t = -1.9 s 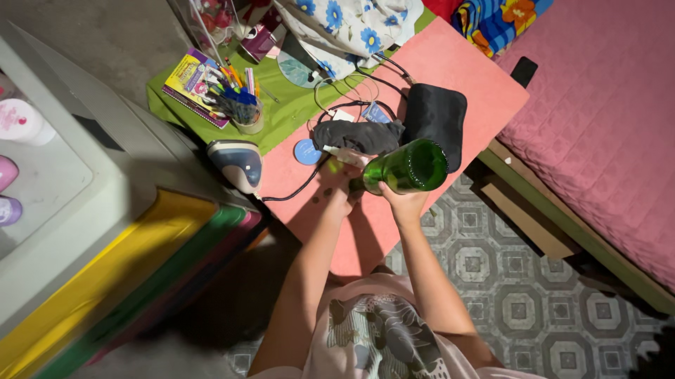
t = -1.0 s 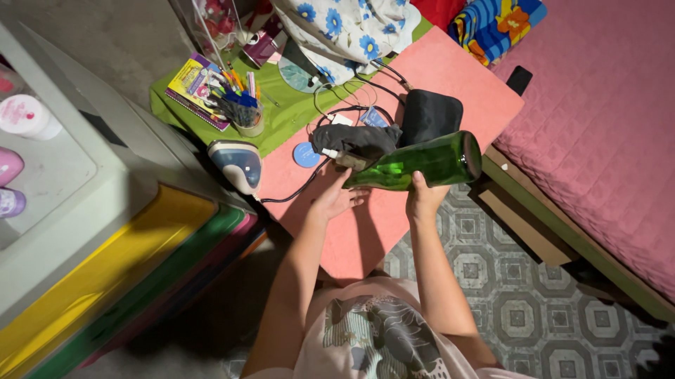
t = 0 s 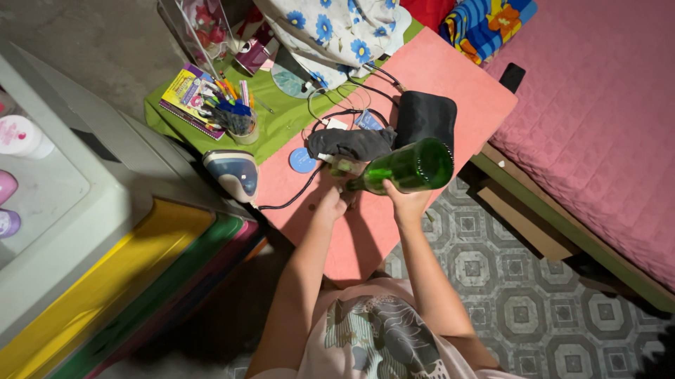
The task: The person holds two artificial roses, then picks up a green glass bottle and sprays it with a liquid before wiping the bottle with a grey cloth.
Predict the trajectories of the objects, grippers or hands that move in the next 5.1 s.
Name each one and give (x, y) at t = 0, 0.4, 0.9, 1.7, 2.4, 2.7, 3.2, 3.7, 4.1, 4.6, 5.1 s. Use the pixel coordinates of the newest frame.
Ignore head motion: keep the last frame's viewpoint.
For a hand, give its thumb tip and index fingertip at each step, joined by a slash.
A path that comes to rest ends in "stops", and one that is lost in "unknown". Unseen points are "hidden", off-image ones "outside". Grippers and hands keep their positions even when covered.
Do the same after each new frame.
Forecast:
green glass bottle: (406, 168) (419, 164) (418, 165) (413, 167) (409, 168) (414, 168) (407, 167) (410, 164) (409, 166) (411, 165) (416, 162)
left hand: (344, 171)/(353, 171) (349, 170)/(353, 183) (349, 166)/(355, 164) (341, 168)/(348, 165) (338, 179)/(341, 178) (342, 171)/(351, 174) (342, 167)/(352, 167) (334, 172)/(344, 168) (341, 174)/(352, 174) (345, 168)/(349, 167) (328, 173)/(335, 170)
right hand: (385, 180)/(410, 165) (403, 169)/(446, 160) (409, 171)/(441, 157) (400, 175)/(427, 158) (386, 178)/(411, 165) (400, 173)/(432, 160) (393, 175)/(418, 159) (400, 174)/(428, 156) (391, 176)/(420, 161) (403, 174)/(433, 156) (407, 173)/(437, 157)

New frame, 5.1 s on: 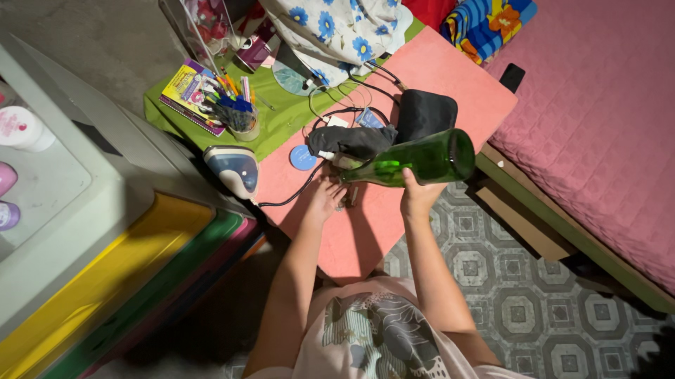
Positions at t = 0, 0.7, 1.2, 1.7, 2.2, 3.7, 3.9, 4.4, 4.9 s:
green glass bottle: (416, 161) (415, 165) (439, 160) (421, 158) (428, 158) (425, 156) (411, 160) (428, 156) (415, 157)
left hand: (328, 173)/(335, 170) (343, 170)/(355, 174) (321, 173)/(338, 172) (334, 164)/(344, 158) (338, 154)/(349, 155) (341, 168)/(350, 168) (330, 164)/(340, 163) (326, 165)/(339, 162) (337, 170)/(348, 167)
right hand: (407, 171)/(437, 155) (412, 171)/(440, 155) (415, 175)/(450, 153) (390, 177)/(422, 158) (422, 162)/(458, 148) (420, 165)/(453, 148) (459, 160)/(441, 149) (457, 162)/(456, 146) (396, 169)/(425, 150)

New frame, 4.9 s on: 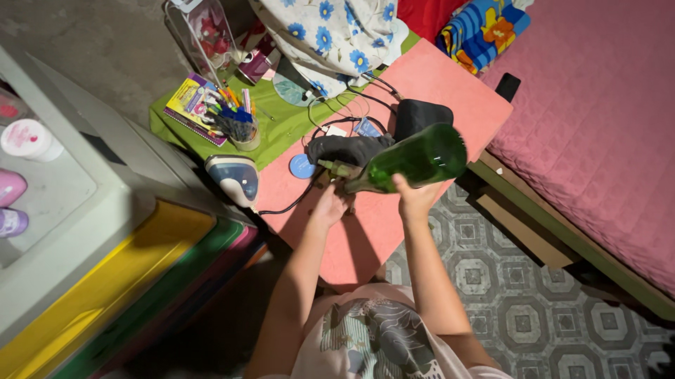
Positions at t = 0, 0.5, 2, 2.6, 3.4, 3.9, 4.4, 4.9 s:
green glass bottle: (411, 163) (427, 165) (424, 166) (432, 164) (418, 176) (431, 161) stops
left hand: (336, 178)/(347, 175) (343, 175)/(349, 178) (353, 180)/(355, 181) (346, 179)/(355, 181) (348, 180)/(348, 164) (348, 168)/(351, 167) (351, 175)/(361, 177) (355, 173)/(358, 172)
right hand: (393, 175)/(421, 156) (442, 166)/(468, 156) (429, 173)/(455, 155) (428, 175)/(459, 155) (388, 188)/(421, 166) (436, 165)/(468, 153) (450, 168)/(460, 150) (449, 168)/(461, 152)

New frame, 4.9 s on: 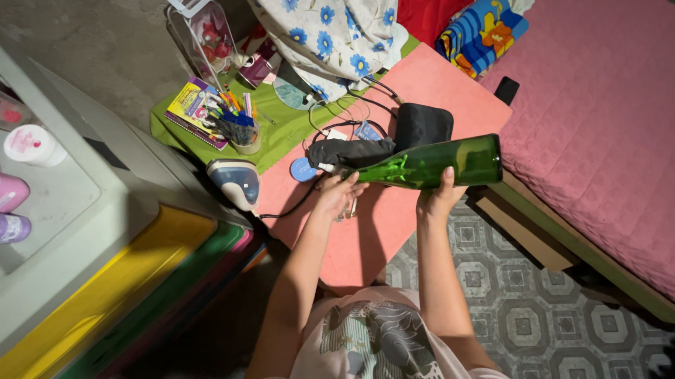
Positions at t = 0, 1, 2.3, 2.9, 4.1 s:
green glass bottle: (432, 165) (312, 204) (322, 224) (326, 217) (297, 230)
small rolled banknote: (353, 208) (350, 206) (322, 169) (321, 169) hidden
left hand: (355, 175)/(357, 173) (300, 135)/(302, 154) (312, 188)/(322, 186) (311, 177)/(324, 183) (300, 197)/(312, 185)
right hand: (449, 171)/(461, 155) (354, 206)/(346, 204) (327, 169)/(320, 161) (329, 171)/(324, 169) (346, 203)/(345, 202)

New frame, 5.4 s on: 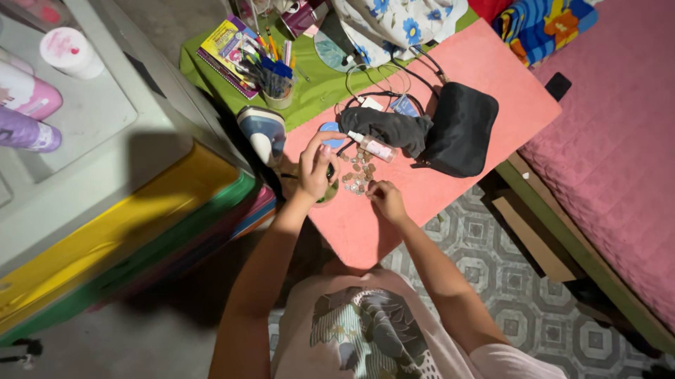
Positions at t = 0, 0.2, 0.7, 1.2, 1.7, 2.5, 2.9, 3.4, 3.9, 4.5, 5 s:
green glass bottle: (326, 184) (334, 182) (340, 178) (325, 182) (327, 180) (327, 180) (327, 180) (326, 178) (325, 177) (332, 177) (330, 181)
left hand: (326, 146)/(342, 139) (330, 147)/(346, 143) (335, 149)/(346, 147) (327, 207)/(302, 177) (361, 177)/(390, 183) (345, 186)/(360, 156) (327, 166)/(355, 131) (349, 166)/(359, 139) (337, 156)/(330, 151) (317, 145)/(337, 137) (308, 144)/(334, 139)
right hand: (370, 197)/(372, 192) (372, 194)/(374, 194) (385, 179)/(383, 174) (393, 183)/(388, 177) (393, 196)/(393, 179) (373, 176)/(370, 173) (354, 177)/(347, 174) (349, 178)/(348, 175) (359, 187)/(355, 182) (358, 153)/(357, 151) (334, 164)/(329, 153)

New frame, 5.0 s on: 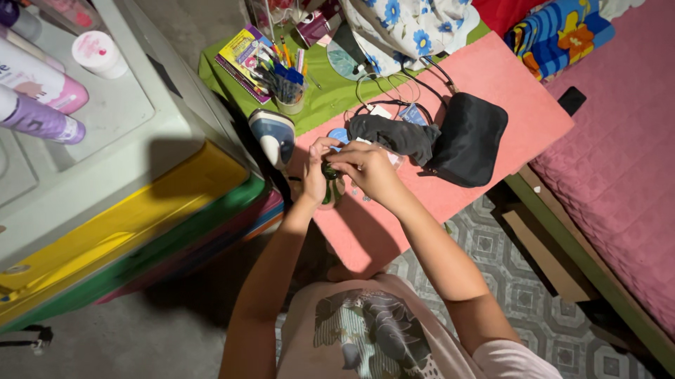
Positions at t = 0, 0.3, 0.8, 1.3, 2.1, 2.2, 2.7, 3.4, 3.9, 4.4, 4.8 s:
left hand: (310, 149)/(337, 145) (305, 148)/(333, 145) (330, 154)/(339, 156) (324, 154)/(338, 155) (318, 151)/(334, 148) (317, 149)/(333, 149) (328, 151)/(334, 147) (311, 159)/(332, 145) (329, 153)/(328, 144) (328, 154)/(331, 148) (317, 152)/(331, 146)
right hand: (334, 169)/(330, 158) (327, 166)/(321, 153) (358, 196)/(354, 186) (369, 185)/(367, 182) (330, 169)/(328, 160) (328, 168)/(328, 160) (350, 167)/(354, 169) (351, 167)/(353, 165) (370, 192)/(369, 185) (373, 180)/(371, 178) (333, 168)/(331, 160)

